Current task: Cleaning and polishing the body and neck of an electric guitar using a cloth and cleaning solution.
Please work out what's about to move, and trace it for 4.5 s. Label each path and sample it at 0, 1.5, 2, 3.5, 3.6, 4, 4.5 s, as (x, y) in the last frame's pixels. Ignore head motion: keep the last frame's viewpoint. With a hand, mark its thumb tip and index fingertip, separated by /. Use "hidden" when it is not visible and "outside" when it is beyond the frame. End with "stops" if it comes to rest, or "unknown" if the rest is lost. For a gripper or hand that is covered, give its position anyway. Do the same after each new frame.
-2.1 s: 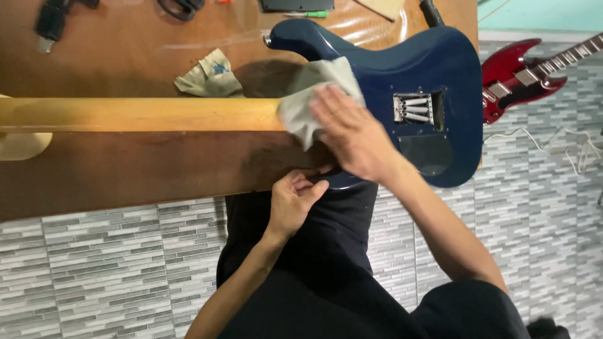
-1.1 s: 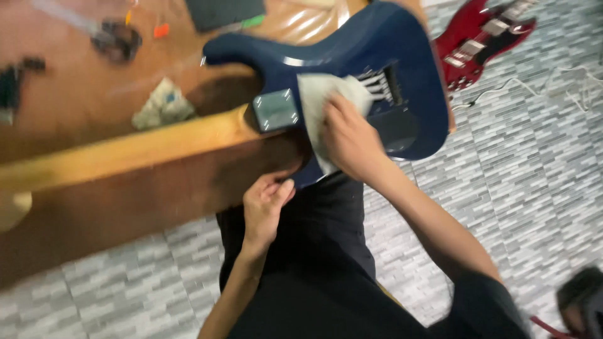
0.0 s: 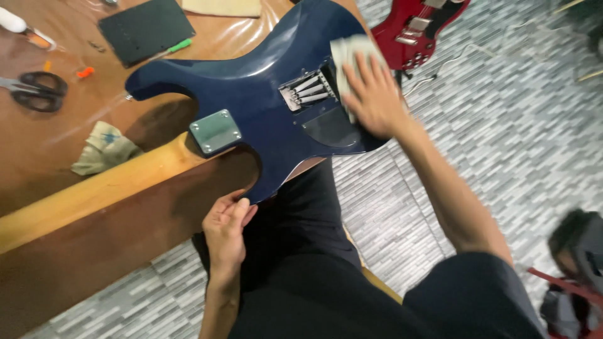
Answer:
light grey polishing cloth: (356, 73) (282, 146) (276, 149) (310, 121) (314, 129) (356, 110) (310, 122)
right hand: (342, 93)/(345, 60) (241, 167)/(278, 131) (239, 172)/(274, 136) (305, 141)/(303, 123) (308, 146)/(295, 136) (340, 119)/(357, 93) (299, 137)/(302, 114)

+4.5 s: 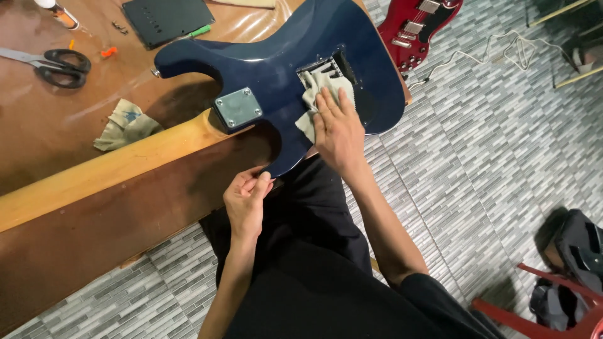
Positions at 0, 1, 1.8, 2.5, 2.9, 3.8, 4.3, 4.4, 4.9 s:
light grey polishing cloth: (324, 105) (325, 127) (269, 78) (311, 52) (326, 26) (357, 52) (363, 53) (354, 32) (372, 57)
right hand: (314, 118)/(316, 97) (312, 155)/(315, 132) (262, 97)/(275, 61) (299, 75)/(310, 56) (326, 44)/(331, 35) (365, 80)/(340, 68) (351, 82)/(352, 57) (338, 62)/(339, 38) (362, 85)/(364, 63)

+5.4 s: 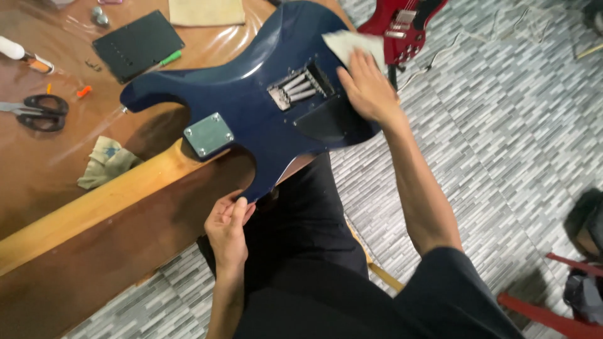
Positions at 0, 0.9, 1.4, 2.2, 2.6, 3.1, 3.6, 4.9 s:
light grey polishing cloth: (356, 51) (266, 41) (231, 70) (257, 84) (252, 118) (258, 161) (219, 95) (150, 94)
left hand: (243, 197)/(243, 190) (247, 196)/(245, 189) (244, 197)/(242, 190) (245, 197)/(242, 190) (248, 197)/(244, 190) (246, 197)/(242, 203) (248, 196)/(247, 195) (244, 197)/(243, 193)
right hand: (337, 66)/(349, 47) (245, 65)/(244, 49) (238, 97)/(232, 69) (242, 138)/(244, 90) (255, 140)/(245, 125) (251, 175)/(238, 136) (208, 106)/(201, 74) (133, 108)/(123, 50)

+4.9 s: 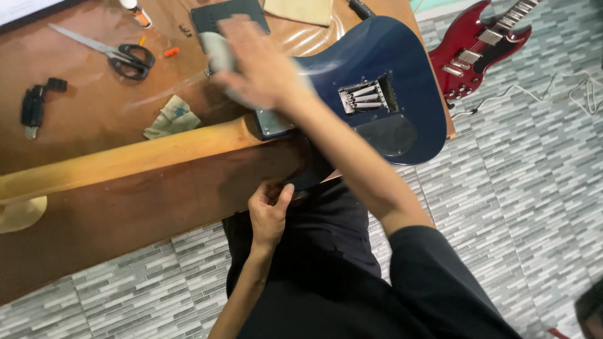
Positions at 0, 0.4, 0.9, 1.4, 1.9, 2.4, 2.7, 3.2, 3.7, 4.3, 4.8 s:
light grey polishing cloth: (236, 68) (306, 80) (367, 47) (307, 116) (396, 52) (401, 140) (419, 85) (361, 146) (419, 145) (350, 151) (357, 157)
right hand: (218, 76)/(226, 22) (294, 83)/(309, 46) (368, 37)/(384, 18) (278, 117)/(281, 77) (395, 35)/(403, 15) (387, 147)/(410, 120) (413, 78)/(433, 56) (353, 164)/(354, 138) (401, 170)/(410, 140) (343, 175)/(357, 118) (352, 167)/(363, 125)

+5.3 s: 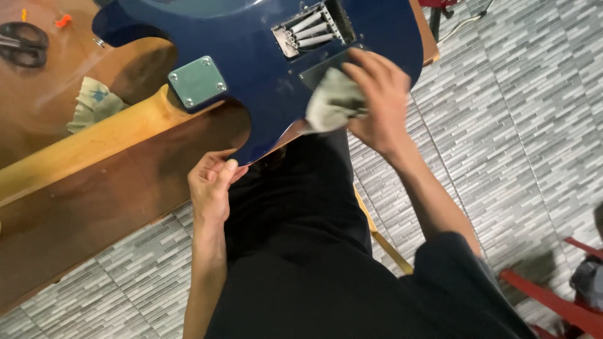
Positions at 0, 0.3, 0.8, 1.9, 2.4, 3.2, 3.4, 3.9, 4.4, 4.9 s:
light grey polishing cloth: (334, 100) (315, 107) (403, 85) (322, 121) (333, 124) (347, 131) (337, 135) (322, 121) (333, 123) (315, 122)
right hand: (329, 107)/(344, 68) (314, 107)/(330, 73) (425, 97)/(431, 76) (336, 113)/(346, 90) (343, 110)/(360, 93) (359, 133)/(353, 131) (349, 138)/(346, 131) (309, 124)/(309, 122) (334, 125)/(329, 123) (327, 128)/(321, 126)

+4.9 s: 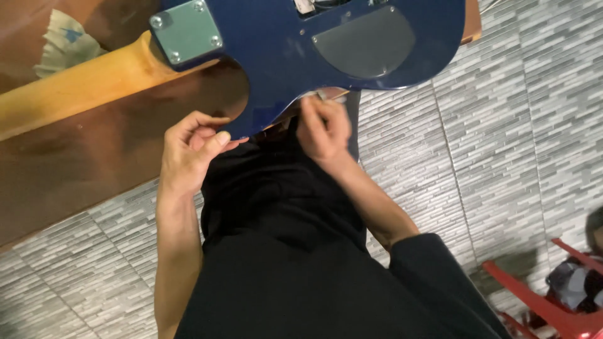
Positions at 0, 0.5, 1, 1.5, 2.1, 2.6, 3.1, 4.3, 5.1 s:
light grey polishing cloth: (318, 97) (314, 94) (315, 59) (282, 91) (248, 128) (212, 159) (217, 135) (219, 153) (176, 141)
left hand: (224, 134)/(221, 122) (224, 133)/(221, 122) (228, 130)/(227, 121) (203, 128)/(225, 115) (224, 151)/(225, 116) (167, 135)/(204, 103) (213, 135)/(213, 106) (238, 156)/(197, 112) (218, 135)/(200, 117)
right hand: (332, 105)/(325, 102) (310, 106)/(303, 99) (324, 77)/(310, 68) (288, 102)/(271, 101) (262, 149)/(247, 138) (193, 129)/(189, 105) (224, 146)/(205, 132) (220, 149)/(218, 147) (177, 127)/(159, 117)

